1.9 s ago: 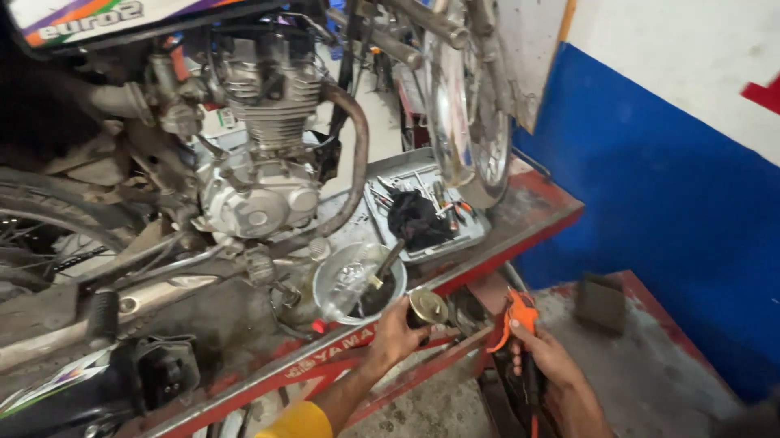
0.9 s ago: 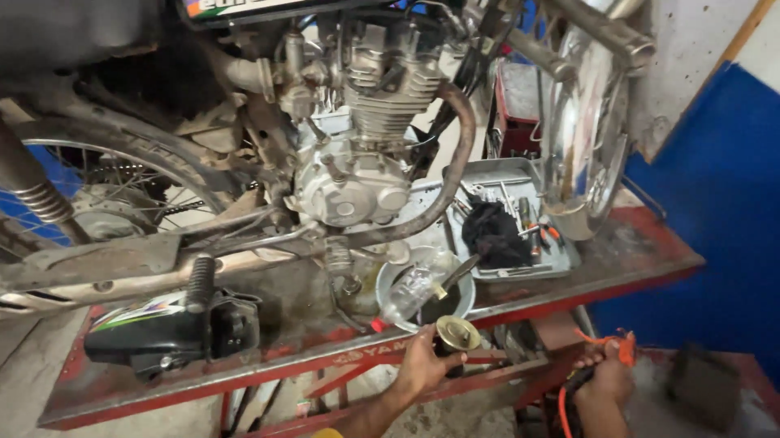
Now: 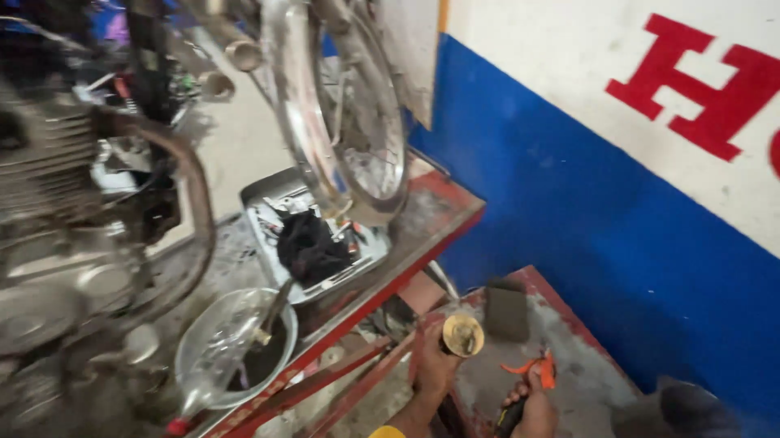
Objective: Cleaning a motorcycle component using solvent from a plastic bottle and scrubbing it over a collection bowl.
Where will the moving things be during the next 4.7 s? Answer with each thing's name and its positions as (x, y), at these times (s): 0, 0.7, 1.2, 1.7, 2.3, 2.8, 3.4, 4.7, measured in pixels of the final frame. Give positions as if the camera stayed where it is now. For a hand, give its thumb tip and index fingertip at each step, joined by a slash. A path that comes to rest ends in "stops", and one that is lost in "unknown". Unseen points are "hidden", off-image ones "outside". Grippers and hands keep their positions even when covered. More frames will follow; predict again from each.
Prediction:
orange air blow gun: (534, 375) (464, 343) (331, 363) (216, 407) (205, 431) (224, 428) (224, 424) (320, 400)
left hand: (468, 346)/(451, 321) (396, 393)/(387, 379) outside outside outside outside outside outside
right hand: (534, 365)/(528, 382) (465, 333)/(462, 356) (331, 347)/(334, 375) (221, 383)/(217, 422) (209, 419)/outside (227, 414)/outside (228, 414)/(226, 435) (313, 409)/(343, 383)

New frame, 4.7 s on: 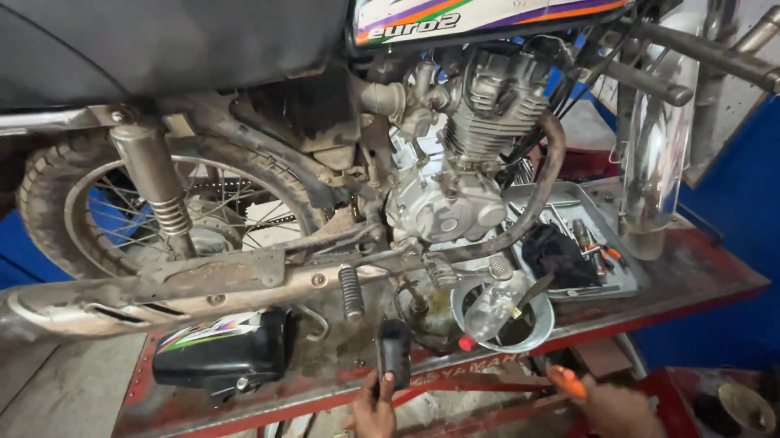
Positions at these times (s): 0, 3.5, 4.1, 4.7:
orange air blow gun: (570, 384) hidden (729, 23) hidden
black plastic air filter cover: (392, 353) (436, 346) (436, 348) (459, 331)
clear plastic bottle with red cap: (489, 313) (489, 313) (490, 313) (535, 279)
left hand: (387, 375)/(385, 370) (423, 354)/(427, 355) (422, 351)/(429, 358) (443, 349)/(443, 344)

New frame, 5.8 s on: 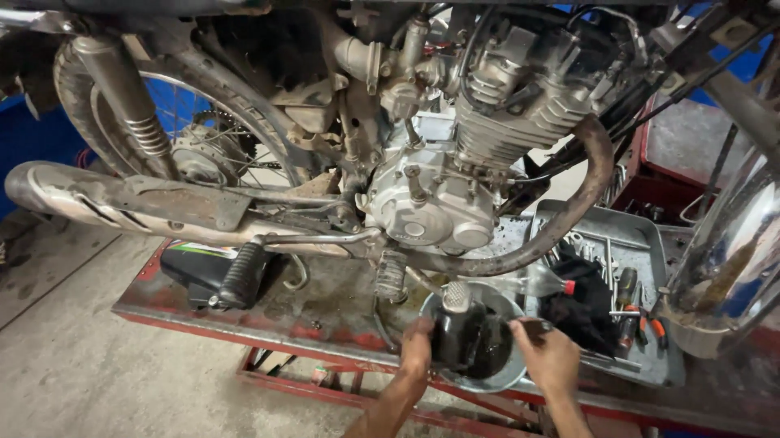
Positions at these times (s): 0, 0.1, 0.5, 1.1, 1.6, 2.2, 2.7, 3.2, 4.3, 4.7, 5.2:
black plastic air filter cover: (458, 335) (466, 330) (478, 321) (478, 318) (473, 332) (467, 330) (463, 321) (474, 326) stops
dark-handled cleaning brush: (526, 326) (547, 314) (543, 297) (521, 327) (542, 355) (540, 312) (546, 326) (536, 325) (515, 305) (507, 318) (516, 298)
left hand: (427, 325)/(434, 328) (439, 310)/(448, 313) (461, 303)/(467, 308) (445, 304)/(456, 309) (437, 309)/(438, 309) (439, 304)/(443, 301) (430, 300)/(432, 301) (442, 297)/(465, 306) (442, 297)/(470, 319) (449, 304)/(475, 324) (453, 312)/(475, 331)
right hand: (514, 324)/(516, 324) (545, 310)/(545, 310) (535, 290)/(536, 298) (512, 328)/(514, 326) (538, 354)/(540, 351) (539, 308)/(538, 308) (541, 324)/(539, 322) (521, 319)/(518, 315) (497, 310)/(497, 302) (494, 318)/(496, 320) (517, 298)/(511, 301)

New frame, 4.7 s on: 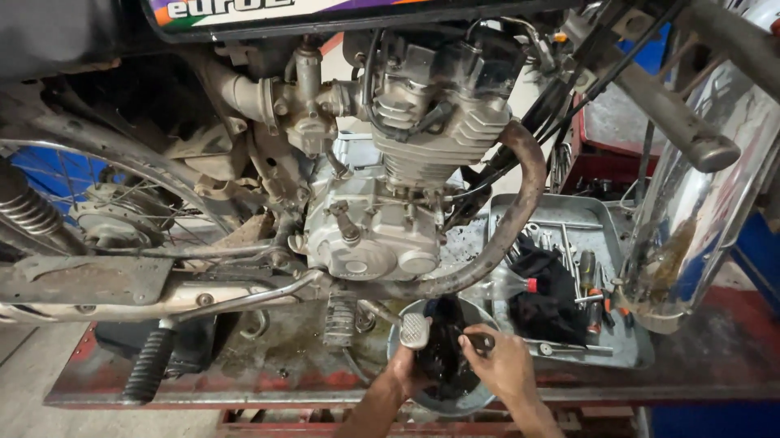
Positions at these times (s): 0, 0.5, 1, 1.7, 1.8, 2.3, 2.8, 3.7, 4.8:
black plastic air filter cover: (441, 344) (445, 344) (439, 334) (442, 350) (445, 349) (441, 343) (446, 339) (462, 341) (475, 353)
dark-handled cleaning brush: (473, 339) (479, 315) (471, 344) (478, 329) (481, 329) (483, 339) (476, 350) (519, 365) hidden
left hand: (418, 325)/(447, 340) (424, 332)/(449, 347) (428, 318)/(457, 329) (424, 316)/(449, 333) (426, 314)/(456, 333) (421, 311)/(440, 324) (423, 316)/(446, 322) (474, 371)/(437, 301) (479, 389)/(454, 314)
right hand: (462, 338)/(465, 339) (481, 313)/(476, 315) (466, 340)/(463, 341) (466, 340)/(467, 323) (469, 333)/(471, 316) (473, 335)/(474, 327) (474, 332)/(470, 341) (520, 369)/(539, 361) (511, 350)/(502, 352)

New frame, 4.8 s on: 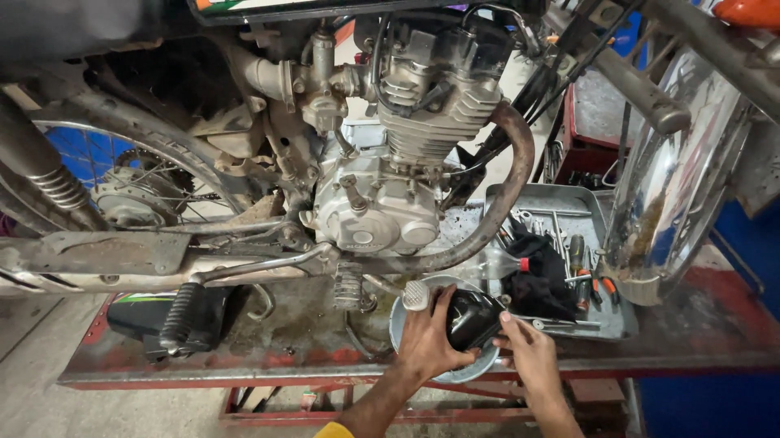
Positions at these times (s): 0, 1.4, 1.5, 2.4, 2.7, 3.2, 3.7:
black plastic air filter cover: (473, 319) (486, 342) (499, 362) outside hidden hidden hidden
black rag: (540, 280) (540, 280) (540, 280) (540, 280) (540, 280) (548, 271) (447, 421)
left hand: (476, 353)/(453, 285) (424, 362)/(421, 349) (435, 371)/(437, 359) outside (513, 365)/(519, 357) (467, 315)/(475, 310) (443, 372)/(453, 386)
right hand: (506, 317)/(498, 321) (534, 372)/(528, 368) (547, 404)/(542, 396) outside (558, 358)/(569, 341) (551, 296)/(543, 292) (455, 436)/(449, 382)

